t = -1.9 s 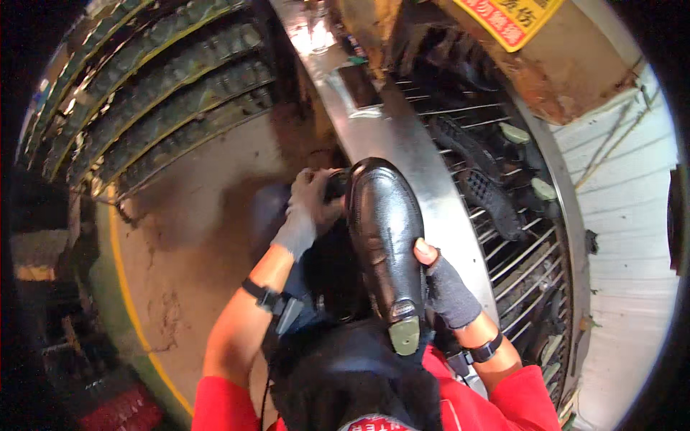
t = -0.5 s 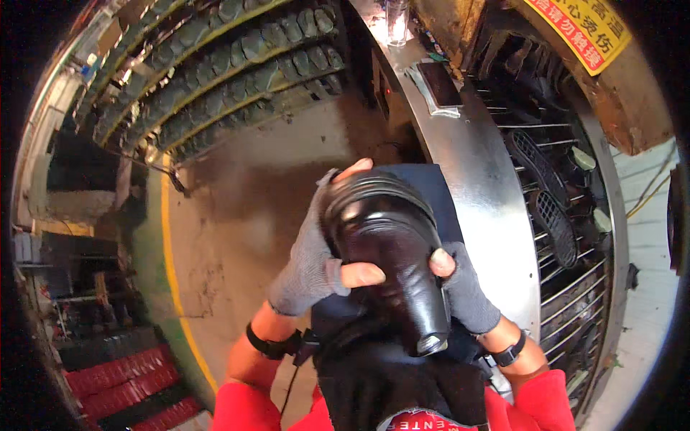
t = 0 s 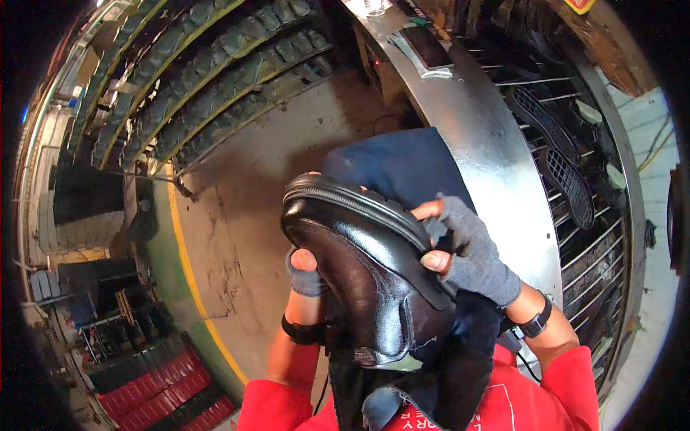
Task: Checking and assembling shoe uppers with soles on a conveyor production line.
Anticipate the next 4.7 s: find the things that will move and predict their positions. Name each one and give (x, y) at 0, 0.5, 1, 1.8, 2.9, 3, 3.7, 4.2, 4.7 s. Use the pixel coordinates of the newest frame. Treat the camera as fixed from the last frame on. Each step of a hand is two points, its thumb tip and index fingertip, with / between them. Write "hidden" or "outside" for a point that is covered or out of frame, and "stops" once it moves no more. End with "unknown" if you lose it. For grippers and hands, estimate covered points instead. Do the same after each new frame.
black leather shoe upper on a last: (361, 286) (454, 279) (453, 246) (461, 213) (406, 198) (405, 195) (392, 158) (425, 198) (444, 279)
black rubber sole: (367, 215) (435, 166) (406, 153) (417, 144) (428, 282) (427, 278) (413, 210) (434, 276) (406, 295)
left hand: (297, 263)/(344, 184) (444, 257)/(436, 149) (463, 210)/(390, 115) (463, 261)/(412, 146) (406, 335)/(415, 292) (407, 318)/(412, 270) (397, 202)/(384, 161) (431, 296)/(423, 167) (427, 193)/(398, 136)
right hand: (421, 252)/(420, 217) (488, 174)/(514, 58) (543, 282)/(503, 136) (481, 318)/(488, 200) (463, 315)/(445, 270) (456, 304)/(442, 256) (418, 183)/(413, 158) (480, 196)/(453, 183) (470, 242)/(439, 239)

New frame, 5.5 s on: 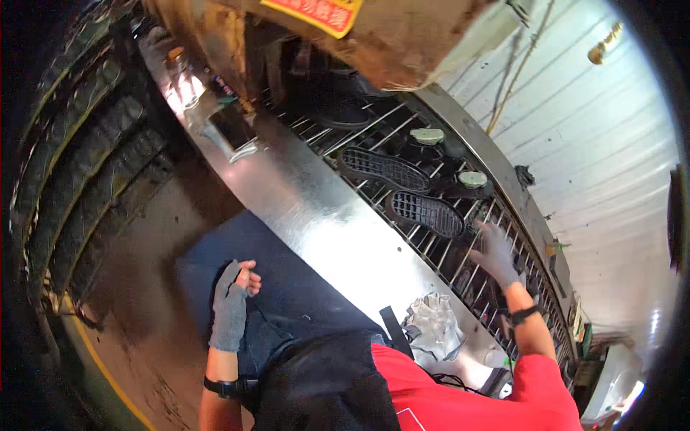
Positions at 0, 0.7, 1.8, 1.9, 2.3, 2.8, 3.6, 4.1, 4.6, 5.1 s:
black leather shoe upper on a last: (487, 242) (502, 263) stops
black rubber sole: (421, 308) (487, 270) stops
black leather shoe upper on a last: (469, 185) (469, 185) (297, 273) (282, 294) (316, 270) (278, 276) (268, 319) (258, 336) (229, 366) (246, 330)
black rubber sole: (426, 213) (258, 262) (248, 353) (248, 353) (261, 297) (193, 289) (205, 277) (196, 296) (199, 306) (208, 257)
left hand: (243, 271)/(252, 266) (251, 262)/(263, 257) (240, 242)/(244, 210) (206, 261)/(226, 219) (246, 235)/(233, 224) (163, 254)/(184, 213) (185, 296)/(196, 250) (238, 358)/(179, 287) (171, 370)/(185, 285) (198, 335)/(212, 258)
right hand: (470, 254)/(478, 223) (430, 210)/(442, 187) (354, 297)/(313, 264) (316, 280)/(288, 278) (336, 257)/(310, 270) (288, 247)/(258, 277) (281, 282)/(259, 309) (260, 310)/(270, 335) (249, 321)/(258, 302) (279, 274)/(258, 226)

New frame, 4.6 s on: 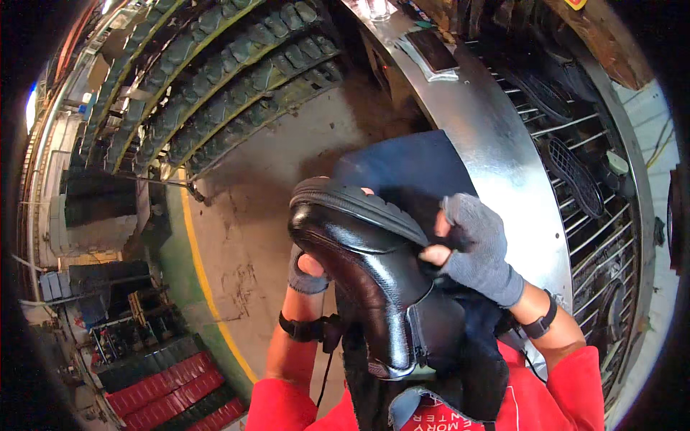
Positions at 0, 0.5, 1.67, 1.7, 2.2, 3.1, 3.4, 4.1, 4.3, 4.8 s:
black leather shoe upper on a last: (372, 286) (465, 235) (479, 246) (475, 247) (422, 255) (397, 155) (391, 126) (420, 87) (496, 174) (619, 287)
black rubber sole: (364, 210) (421, 155) (420, 224) (419, 226) (409, 237) (418, 222) (404, 163) (431, 171) (420, 180) (603, 273)
left hand: (303, 268)/(357, 184) (386, 241)/(418, 164) (461, 280)/(404, 204) (463, 280)/(398, 204) (404, 275)/(428, 257) (412, 263)/(408, 222) (413, 208)/(394, 174) (432, 255)/(411, 148) (486, 313)/(551, 282) (378, 220)/(384, 207)
right hand: (420, 246)/(435, 230) (491, 210)/(480, 151) (539, 240)/(504, 215) (531, 243)/(501, 210) (451, 192)/(437, 159) (446, 262)/(447, 224) (429, 204)/(431, 173) (479, 193)/(448, 166) (547, 187)/(504, 197) (618, 298)/(616, 287)

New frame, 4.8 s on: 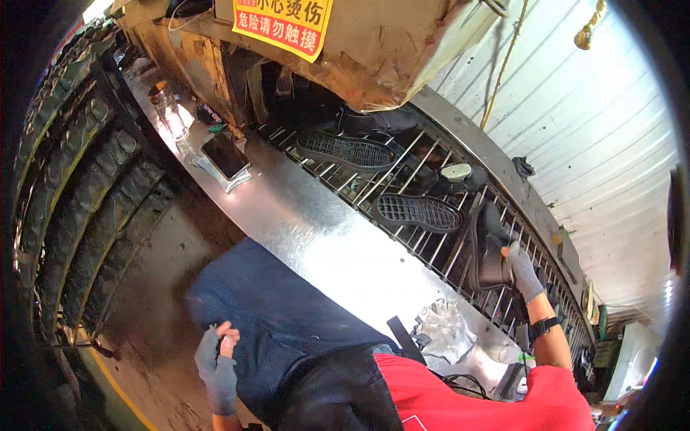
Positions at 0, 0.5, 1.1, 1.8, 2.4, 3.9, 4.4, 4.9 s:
black leather shoe upper on a last: (493, 246) hidden hidden (477, 298) stops
black rubber sole: (468, 248) hidden hidden (471, 297) stops
black leather shoe upper on a last: (453, 181) (453, 181) (453, 181) (453, 181) (453, 181) (461, 199) (328, 287) (296, 306)
black rubber sole: (417, 212) (387, 212) (259, 308) (251, 315) (251, 315) (254, 308) (254, 330) (252, 320)
left hand: (227, 337)/(227, 324) (240, 320)/(251, 309) (250, 306)/(249, 294) outside/(284, 425) outside (256, 324)/(216, 300) (246, 287)/(231, 255) (234, 276)/(209, 253)
right hand: (500, 251)/(494, 243) (403, 232)/(400, 192) (403, 280)/(405, 280) (345, 378)/(315, 371) (388, 373)/(373, 363) (472, 180)/(462, 186) (383, 305)/(343, 273) (313, 282)/(301, 297)

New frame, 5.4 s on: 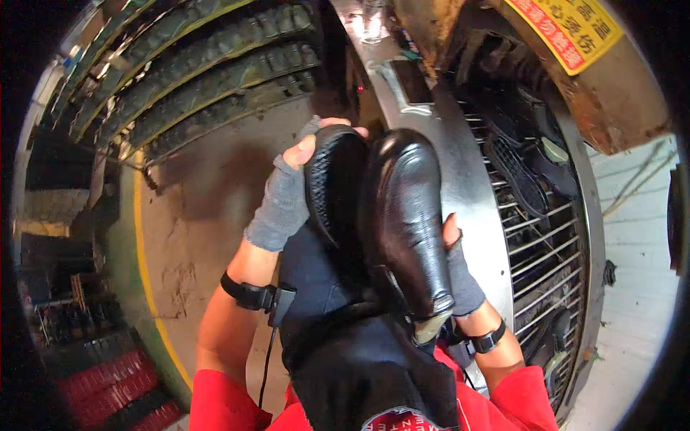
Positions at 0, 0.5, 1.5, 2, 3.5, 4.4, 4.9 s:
black leather shoe upper on a last: (406, 226) (383, 251) (332, 299) (416, 286) (373, 256) (361, 175) (357, 160)
black rubber sole: (336, 194) (353, 165) (323, 223) (421, 192) (356, 235) (367, 224) (365, 199)
left hand: (308, 130)/(344, 122) (315, 135)/(375, 133) (264, 282)/(312, 205) (412, 283)/(414, 183) (338, 285)/(366, 276) (361, 250)/(352, 212) (357, 214)/(347, 171)
right hand: (454, 211)/(396, 219) (424, 233)/(380, 244) (368, 278)/(364, 237) (425, 245)/(430, 162) (392, 229)/(392, 190) (381, 248)/(387, 216) (379, 199)/(376, 167)

